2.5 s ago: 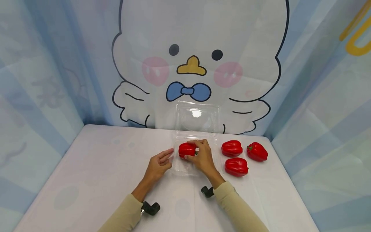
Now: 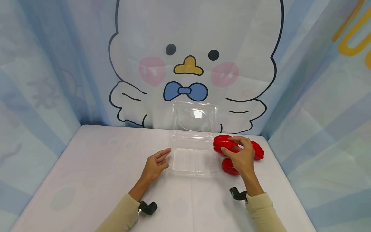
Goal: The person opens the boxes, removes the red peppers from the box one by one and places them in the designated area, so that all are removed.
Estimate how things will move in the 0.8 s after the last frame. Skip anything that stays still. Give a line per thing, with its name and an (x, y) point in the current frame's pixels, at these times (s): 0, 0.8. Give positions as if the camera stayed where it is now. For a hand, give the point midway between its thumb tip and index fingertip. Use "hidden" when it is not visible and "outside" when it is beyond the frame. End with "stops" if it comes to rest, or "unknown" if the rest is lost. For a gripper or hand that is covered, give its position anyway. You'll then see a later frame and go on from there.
red bell pepper: (224, 144) (246, 151)
right hand: (227, 142) (249, 148)

